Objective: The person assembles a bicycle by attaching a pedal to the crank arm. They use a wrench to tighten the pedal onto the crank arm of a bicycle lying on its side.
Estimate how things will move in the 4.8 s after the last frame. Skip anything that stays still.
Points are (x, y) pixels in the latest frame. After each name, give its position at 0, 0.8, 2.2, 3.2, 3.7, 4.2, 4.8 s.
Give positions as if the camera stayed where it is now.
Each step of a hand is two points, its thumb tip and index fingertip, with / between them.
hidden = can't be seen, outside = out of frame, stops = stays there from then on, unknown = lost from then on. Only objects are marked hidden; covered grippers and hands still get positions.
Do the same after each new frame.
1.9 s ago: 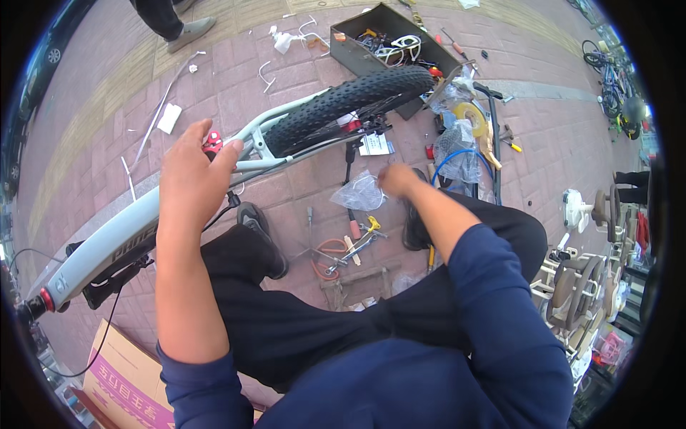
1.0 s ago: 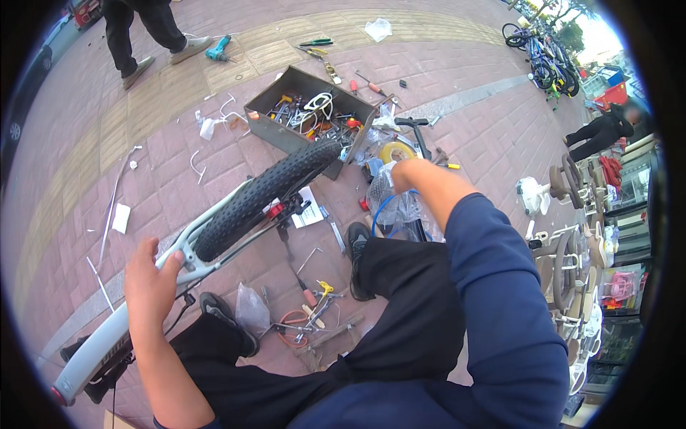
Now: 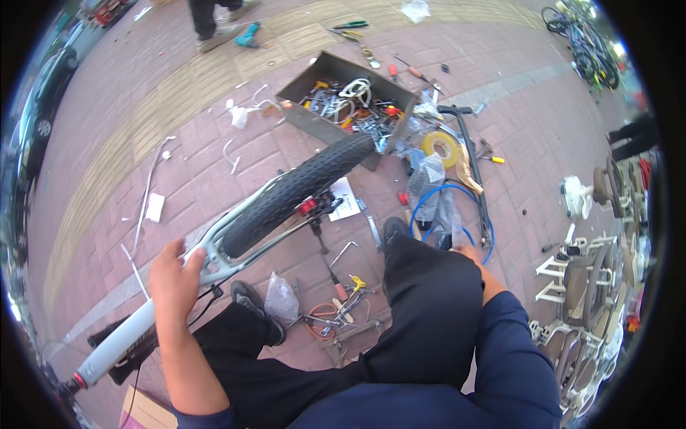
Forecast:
pale grey bicycle: (191, 266) (195, 294) (181, 312) (190, 308) (209, 286) (215, 284) (170, 340)
left hand: (198, 251)/(180, 243) (205, 280)/(204, 274) (204, 295)/(184, 277) unknown
right hand: (449, 251)/(454, 252) (282, 347)/(269, 333) (222, 311)/(189, 287) (199, 315)/(179, 295) (345, 206)/(343, 165) (269, 378)/(256, 356) (302, 236)/(294, 189)

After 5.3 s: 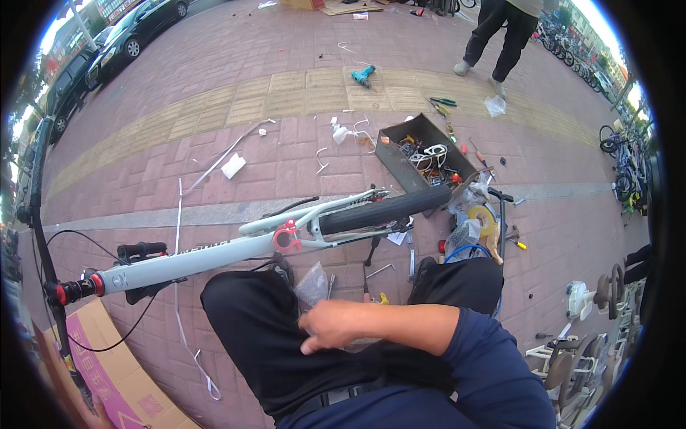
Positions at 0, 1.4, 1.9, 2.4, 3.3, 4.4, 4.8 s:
pale grey bicycle: (284, 239) (285, 228) (279, 222) (277, 224) (288, 218) stops
black pedal with yellow reflectors: hidden hidden hidden hidden (369, 227) (334, 228) (338, 224)
black pedal with yellow reflectors: hidden hidden hidden hidden (380, 224) (343, 225) (348, 219)
clear plastic pedal wrapper: hidden hidden hidden hidden (373, 226) (338, 227) (342, 221)
left hand: (97, 396)/(82, 387) (254, 249)/(237, 221) (291, 227)/(277, 215) (288, 225)/(279, 212) (372, 218)/(380, 211) (329, 207)/(336, 212) (339, 208)/(342, 205)
right hand: (309, 347)/(309, 325) (486, 228)/(488, 221) (451, 239)/(456, 238) (447, 240)/(460, 223) (373, 256)/(382, 200) (336, 246)/(334, 209) (341, 248)/(339, 207)

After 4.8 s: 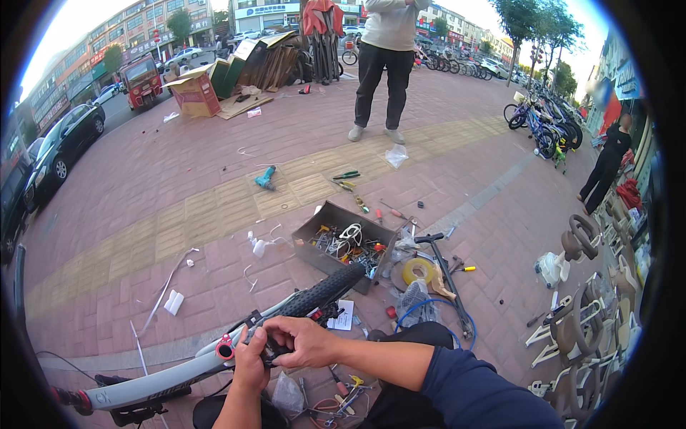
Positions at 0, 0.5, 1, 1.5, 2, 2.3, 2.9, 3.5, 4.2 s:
black pedal with yellow reflectors: (274, 337) (268, 339) (264, 330) (269, 330) (265, 335) (269, 334) (274, 334) (279, 337) (268, 323)
clear plastic pedal wrapper: (270, 340) (265, 342) (261, 331) (265, 332) (259, 336) (261, 334) (269, 336) (275, 336) (274, 322)
left hand: (262, 330)/(267, 325) (251, 330)/(264, 330) (237, 322)/(268, 320) (240, 319)/(268, 321) (253, 323)/(269, 330) (259, 321)/(274, 329) (258, 324)/(271, 333) (266, 324)/(279, 334) (233, 329)/(265, 311)
right hand: (278, 362)/(263, 329) (275, 366)/(261, 334) (289, 343)/(278, 330) (293, 328)/(283, 317) (288, 345)/(280, 337) (291, 338)/(297, 340) (291, 340)/(289, 334) (292, 339)/(284, 333) (311, 293)/(306, 293)

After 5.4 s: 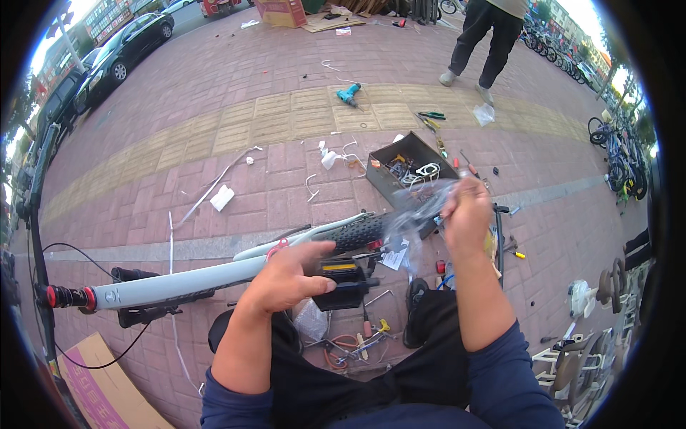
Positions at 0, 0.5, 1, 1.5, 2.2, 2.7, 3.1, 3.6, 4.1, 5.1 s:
black pedal with yellow reflectors: (341, 294) (338, 265) (347, 261) (347, 257) (350, 264) (355, 262) (349, 307) (331, 320) (310, 337) (279, 344)
black pedal with yellow reflectors: (341, 272) (330, 246) (341, 243) (341, 239) (354, 252) (362, 250) (359, 286) (344, 305) (315, 330) hidden
clear plastic pedal wrapper: (413, 214) (391, 290) (389, 274) hidden hidden hidden (383, 239) stops
left hand: (326, 287)/(328, 241) (327, 274)/(320, 231) (337, 277)/(331, 235) (338, 273)/(328, 230) (356, 276)/(342, 247) (359, 279)/(343, 246) (351, 304)/(356, 293) (334, 320)/(334, 316) (314, 341)/(307, 343) (276, 353)/(272, 341)
right hand: (469, 175)/(460, 183) (373, 250)/(376, 252) (378, 233)/(380, 240) (373, 250)/(382, 251) (370, 275)/(381, 249) (379, 261)/(387, 248) (368, 271)/(362, 263) (358, 290)/(347, 280) (370, 322)/(374, 318) (370, 332)/(374, 338)

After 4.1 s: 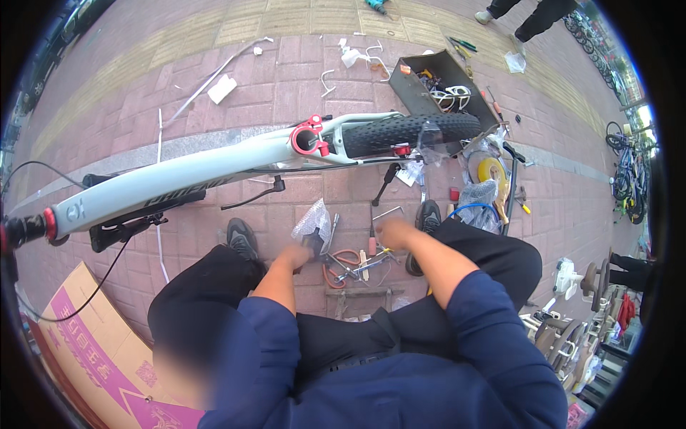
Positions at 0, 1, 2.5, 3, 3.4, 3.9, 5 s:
black pedal with yellow reflectors: (308, 249) (284, 258) (286, 238) (296, 241) (303, 243) (311, 246) (199, 331)
crumpled clear plastic bag: hidden hidden (392, 321) (389, 320) (409, 324) stops
left hand: (312, 254)/(303, 256) (280, 270)/(275, 254) (295, 251)/(298, 242) (302, 252)/(307, 245) (315, 248)/(317, 243) (318, 252)/(316, 247) (207, 341)/(192, 324)
right hand: (376, 239)/(380, 235) (370, 250)/(373, 257) (434, 313)/(433, 314) (403, 324)/(403, 323) (445, 291)/(460, 288) (435, 286)/(448, 286) (493, 177)/(487, 172)

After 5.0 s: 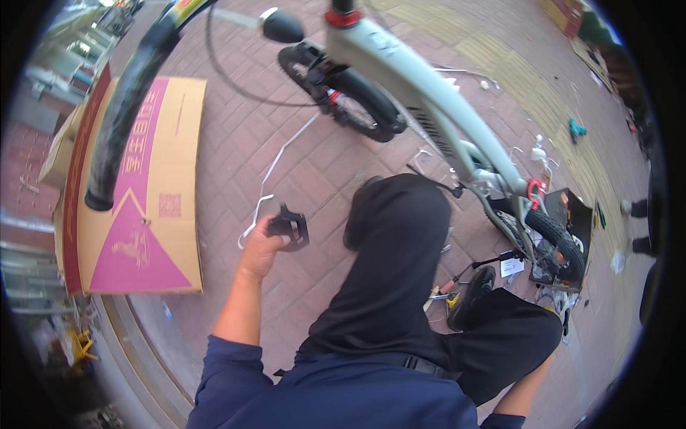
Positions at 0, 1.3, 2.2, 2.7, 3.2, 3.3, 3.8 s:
pale grey bicycle: (531, 195) (521, 185) (524, 181) (532, 192) (533, 173) (518, 159) (506, 147)
black pedal with yellow reflectors: (287, 227) (463, 161) (470, 157) (476, 195) (473, 187) (457, 172) (442, 160)
bubble-wrapped saddle: (526, 326) (526, 326) (526, 326) (526, 326) (527, 324) (530, 328) (498, 369)
crumpled clear plastic bag: (408, 369) (408, 369) (418, 378) (423, 383) stops
small brown cardboard box: hidden (412, 409) (438, 426) stops
left hand: (286, 240)/(286, 217) (496, 149)/(498, 130) (498, 146)/(495, 132) (499, 171)/(501, 147) (487, 161)/(490, 134) (472, 144)/(474, 120) (461, 128)/(460, 106)
right hand: (552, 317)/(549, 312) (378, 385)/(378, 387) (409, 391)/(407, 393) (463, 357)/(465, 358) (499, 315)/(508, 309) (510, 322)/(517, 314) (488, 371)/(490, 376)

